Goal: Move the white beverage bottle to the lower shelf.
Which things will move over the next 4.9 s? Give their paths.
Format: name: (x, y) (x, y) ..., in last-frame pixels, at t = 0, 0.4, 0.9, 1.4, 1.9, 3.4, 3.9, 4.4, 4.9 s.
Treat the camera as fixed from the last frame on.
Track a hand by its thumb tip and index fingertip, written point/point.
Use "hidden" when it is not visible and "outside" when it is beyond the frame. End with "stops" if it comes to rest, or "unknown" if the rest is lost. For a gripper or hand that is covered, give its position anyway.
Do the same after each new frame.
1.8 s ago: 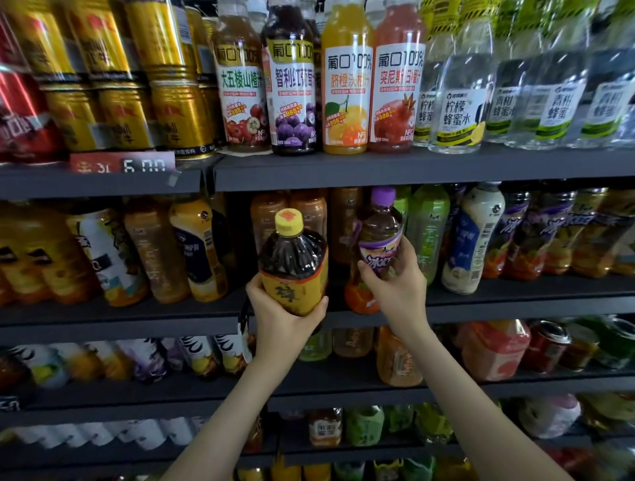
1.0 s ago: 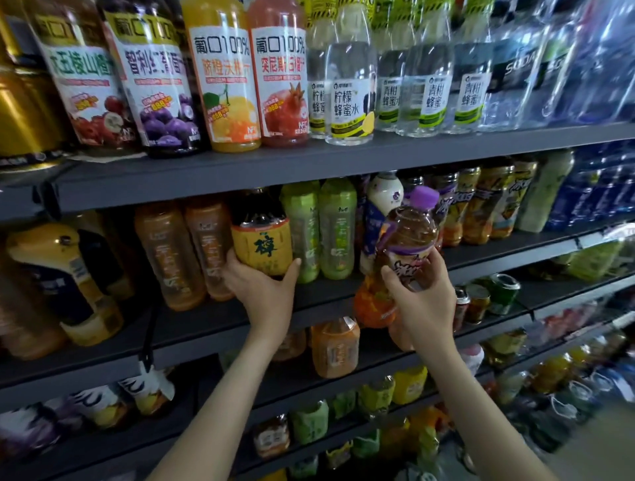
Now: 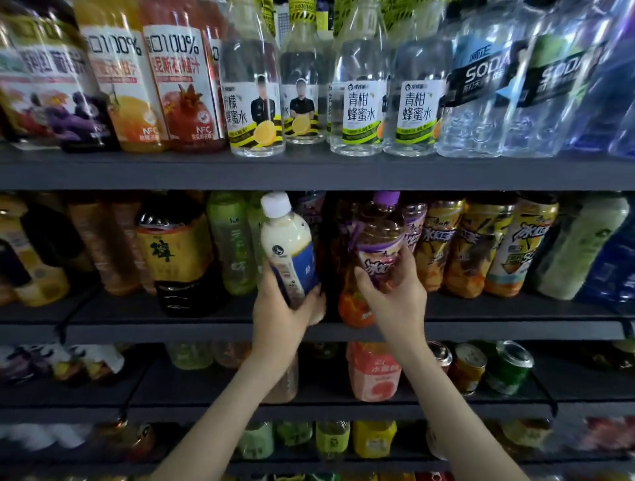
purple-capped iced tea bottle: (373, 260) (328, 251) (317, 246) stops
white milk tea bottle with blue label: (293, 260) (267, 268) (246, 307) (100, 321) outside outside outside outside outside
left hand: (319, 287)/(282, 253) (292, 304)/(252, 258) (263, 331)/(230, 267) (131, 355)/(103, 263) (24, 350)/outside outside outside outside outside
right hand: (358, 269)/(392, 236) (316, 284)/(348, 248) (312, 273)/(340, 247) (113, 338)/(150, 259) (12, 335)/(42, 299) outside outside outside outside

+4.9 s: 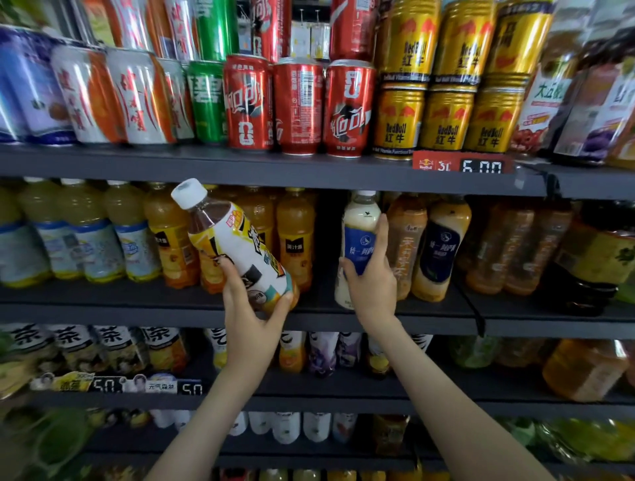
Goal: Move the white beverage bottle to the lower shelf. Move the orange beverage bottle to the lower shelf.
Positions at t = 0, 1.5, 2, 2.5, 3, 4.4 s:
white milk tea bottle with blue label: (359, 248) (386, 228) (386, 228) hidden hidden hidden
white-capped iced tea bottle with yellow and white label: (238, 250) (363, 271) (605, 333) outside outside outside
left hand: (287, 294)/(219, 259) (379, 330)/(357, 268) (631, 398)/(574, 296) outside outside outside
right hand: (344, 256)/(389, 215) (356, 305)/(375, 264) (597, 344)/outside outside outside outside

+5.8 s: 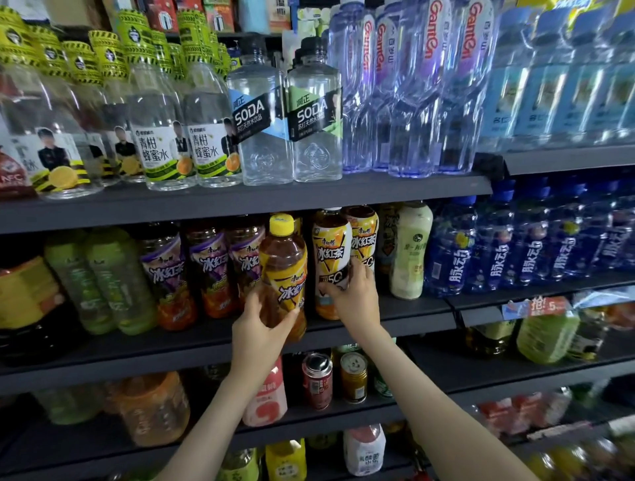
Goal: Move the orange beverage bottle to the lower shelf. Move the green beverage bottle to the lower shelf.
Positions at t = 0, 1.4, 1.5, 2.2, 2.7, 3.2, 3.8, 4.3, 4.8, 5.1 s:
white-capped iced tea bottle with yellow and white label: (331, 260) (480, 271) (493, 273) (476, 262) (416, 250) (431, 254) hidden hidden hidden hidden
yellow-capped iced tea bottle: (284, 278) (325, 258) (325, 258) (325, 258) (325, 258) (325, 258) (325, 258) hidden hidden hidden
pale green milk tea bottle: (411, 250) (411, 250) (411, 250) (400, 268) (360, 278) (334, 331) outside outside outside outside
left hand: (297, 310)/(270, 282) (400, 287)/(372, 265) (425, 280)/(394, 250) (426, 299)/(382, 261) (379, 314)/(336, 265) (358, 356)/(304, 303) outside outside outside outside
right hand: (320, 282)/(349, 255) (455, 299)/(465, 277) (466, 302)/(476, 280) (446, 293)/(459, 269) (402, 268)/(415, 250) (331, 356)/(352, 275) outside outside outside outside

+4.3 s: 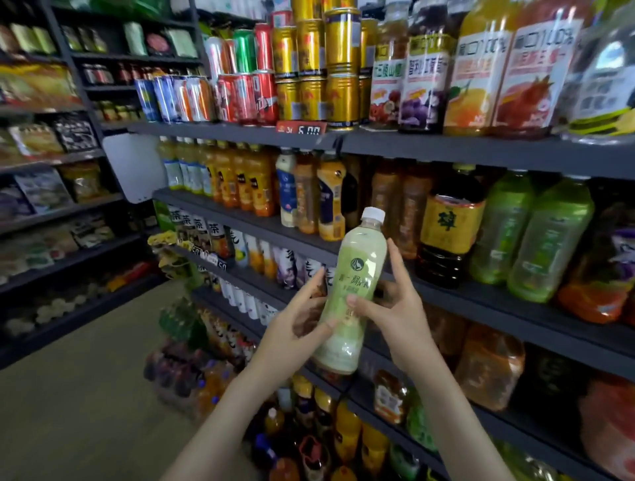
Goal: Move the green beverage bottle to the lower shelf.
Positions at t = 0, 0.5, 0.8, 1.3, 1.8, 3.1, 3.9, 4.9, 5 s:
pale green milk tea bottle: (352, 293) (303, 223) (300, 215) (313, 222) (318, 222) (314, 217) (290, 191) (308, 190) (308, 190)
orange tea bottle with white cap: (307, 193) (307, 193) (307, 193) (307, 193) (314, 189) (299, 189) (245, 186) (251, 199) (257, 200)
left hand: (339, 316)/(324, 266) (269, 237)/(269, 218) (276, 220)/(281, 204) (318, 224)/(298, 192) (317, 231)/(308, 192) (307, 219)/(283, 179) (258, 211)/(234, 183) (257, 224)/(245, 186) (260, 226)/(250, 184)
right hand: (347, 299)/(390, 237) (301, 235)/(331, 193) (298, 224)/(332, 191) (310, 229)/(348, 200) (313, 230)/(349, 198) (311, 227)/(340, 193) (286, 199)/(299, 171) (261, 205)/(290, 188) (247, 208)/(280, 192)

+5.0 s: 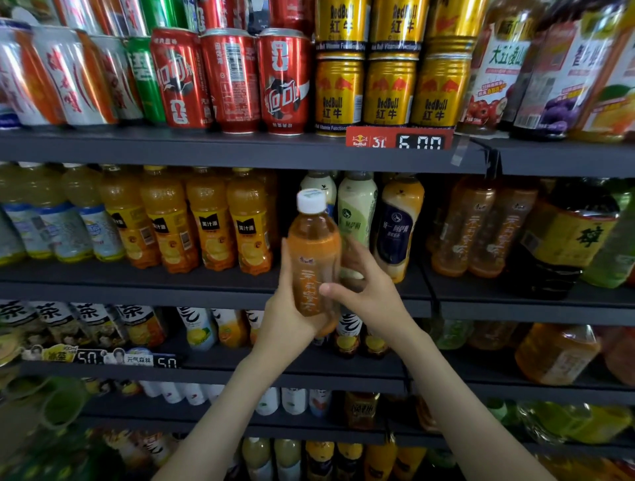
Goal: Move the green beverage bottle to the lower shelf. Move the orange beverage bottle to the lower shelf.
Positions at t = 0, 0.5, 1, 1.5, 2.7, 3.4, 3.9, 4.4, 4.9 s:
large dark tea bottle with yellow label: (566, 240) (566, 240) (566, 240) (566, 240) (566, 240) (563, 237) (603, 264) (524, 278) (512, 262)
orange tea bottle with white cap: (315, 263) (427, 275) (465, 280) (500, 282) (626, 326) outside outside (622, 259) (580, 245)
left hand: (341, 305)/(285, 238) (422, 306)/(400, 250) (395, 266)/(374, 227) (414, 252)/(370, 228) (520, 285)/(493, 250) (600, 254)/(545, 216) (619, 287)/(619, 237) (556, 299)/(512, 250) (543, 287)/(489, 230)
right hand: (315, 284)/(338, 239) (409, 276)/(419, 261) (449, 273)/(459, 264) (477, 279)/(488, 266) (579, 320)/(596, 313) outside outside (586, 261)/(589, 240) (541, 266)/(583, 231)

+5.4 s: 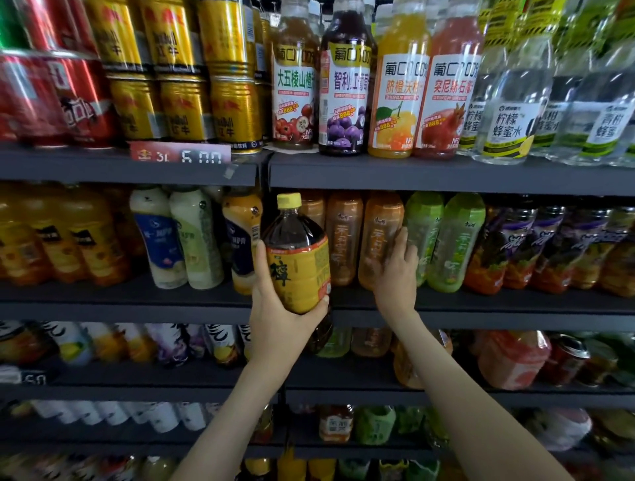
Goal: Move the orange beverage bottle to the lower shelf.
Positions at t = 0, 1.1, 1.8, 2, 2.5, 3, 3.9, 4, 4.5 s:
large dark tea bottle with yellow label: (299, 274) outside outside outside outside outside outside outside outside
orange tea bottle with white cap: (381, 240) (490, 263) hidden hidden hidden hidden hidden hidden hidden
left hand: (330, 297)/(260, 239) outside outside outside outside outside outside outside outside
right hand: (371, 255)/(408, 228) outside outside outside outside outside outside outside outside

